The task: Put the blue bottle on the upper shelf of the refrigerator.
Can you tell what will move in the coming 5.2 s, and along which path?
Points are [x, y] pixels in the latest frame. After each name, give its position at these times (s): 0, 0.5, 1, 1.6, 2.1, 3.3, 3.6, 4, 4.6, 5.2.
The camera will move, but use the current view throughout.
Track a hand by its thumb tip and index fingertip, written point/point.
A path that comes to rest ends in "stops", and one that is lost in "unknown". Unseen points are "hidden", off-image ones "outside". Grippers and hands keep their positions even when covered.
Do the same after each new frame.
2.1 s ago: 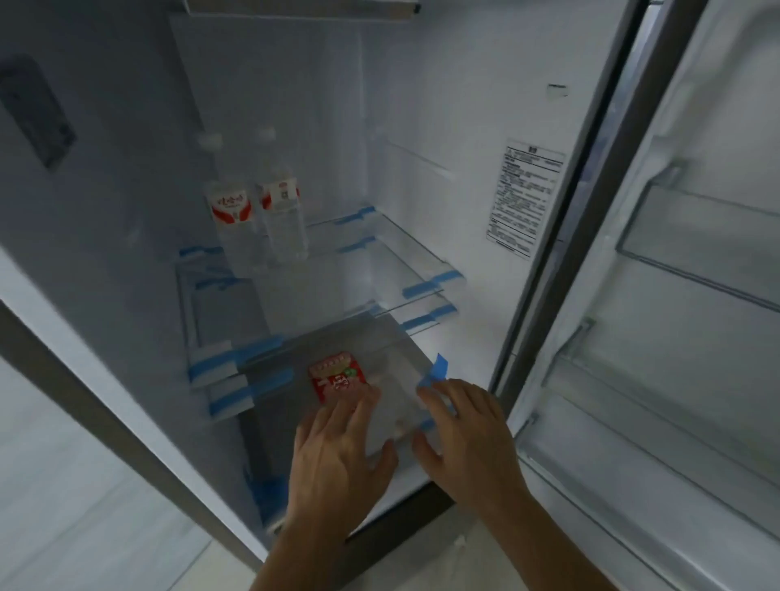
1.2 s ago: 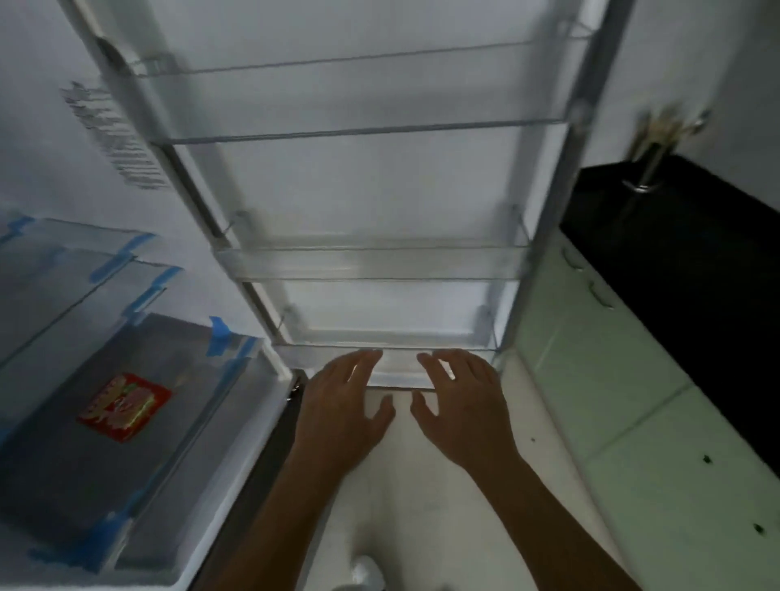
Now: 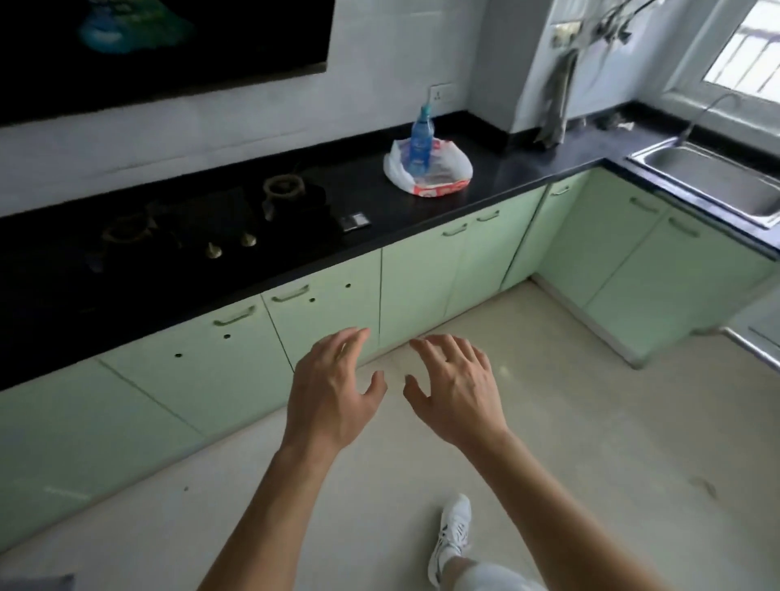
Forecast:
blue bottle with teal cap: [420, 141] [420, 141] [420, 141] [420, 141] [420, 141] [419, 136] [417, 139] [420, 131] [450, 100] [448, 104]
left hand: [379, 370]/[364, 332] [495, 278]/[482, 257] [524, 224]/[511, 210] [482, 157]/[472, 150] [464, 146]/[453, 137] [434, 140]/[406, 135] [433, 145]/[408, 140] [434, 131]/[410, 131] [467, 91]/[447, 87] [465, 103]/[445, 90]
right hand: [410, 380]/[418, 347] [524, 294]/[530, 276] [541, 232]/[543, 218] [500, 169]/[501, 159] [480, 157]/[478, 148] [449, 172]/[441, 166] [449, 173]/[441, 169] [447, 166]/[439, 163] [467, 110]/[446, 114] [459, 111]/[441, 111]

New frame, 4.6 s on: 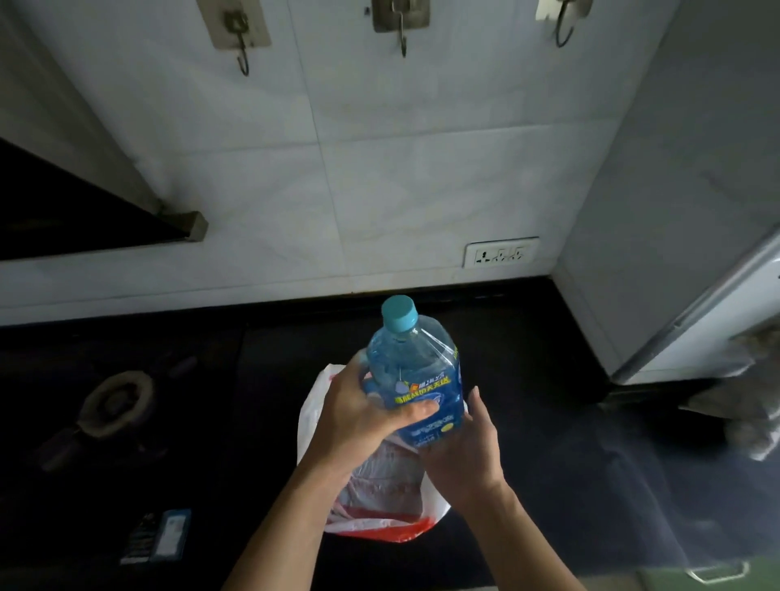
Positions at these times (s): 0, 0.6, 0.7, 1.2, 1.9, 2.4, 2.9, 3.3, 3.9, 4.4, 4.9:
blue bottle with teal cap: [414, 375] [382, 412] [366, 414] [287, 510] outside hidden hidden hidden hidden hidden hidden
left hand: [433, 409]/[401, 358] [399, 458]/[362, 397] [387, 459]/[345, 400] [325, 558]/[234, 518] unknown
right hand: [473, 390]/[418, 382] [430, 410]/[380, 399] [413, 405]/[370, 400] [336, 490]/[285, 502] outside unknown

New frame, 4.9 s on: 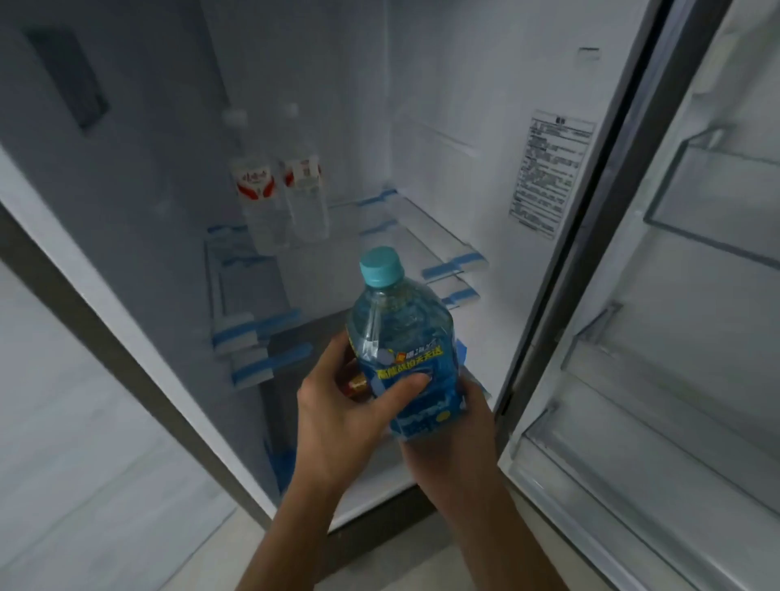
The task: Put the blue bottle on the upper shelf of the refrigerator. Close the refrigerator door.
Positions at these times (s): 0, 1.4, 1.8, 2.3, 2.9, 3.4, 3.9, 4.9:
blue bottle with teal cap: [405, 347] [381, 177] [381, 184] [377, 181] stops
left hand: [419, 386]/[385, 342] [392, 184]/[366, 167] [390, 186]/[364, 174] [389, 231]/[360, 207] [384, 244]/[354, 205] [377, 316]/[369, 271] [613, 371]/[618, 311] outside
right hand: [446, 368]/[409, 359] [405, 265]/[405, 245] [403, 266]/[406, 271] [404, 263]/[406, 271] [402, 272]/[404, 259] [403, 303]/[404, 278] [639, 385]/[658, 338] outside

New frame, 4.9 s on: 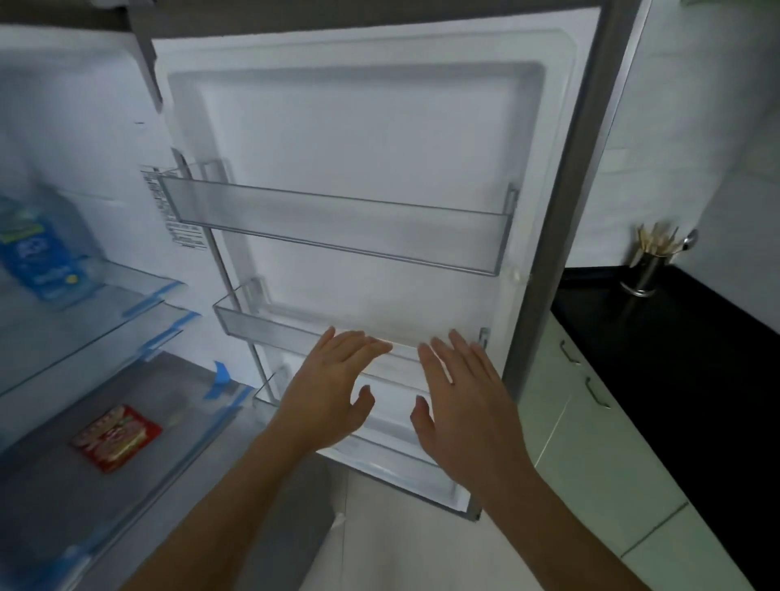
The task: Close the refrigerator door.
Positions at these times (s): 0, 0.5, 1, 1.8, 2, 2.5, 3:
gray refrigerator door: [372, 268] [341, 331] [284, 382] [54, 340] [14, 328] [15, 291] [44, 297]
left hand: [372, 392]/[389, 351] [337, 565]/[341, 476] outside outside outside outside outside
right hand: [419, 392]/[427, 352] [485, 513]/[508, 419] outside/[351, 498] [1, 550]/outside [7, 526]/outside outside outside

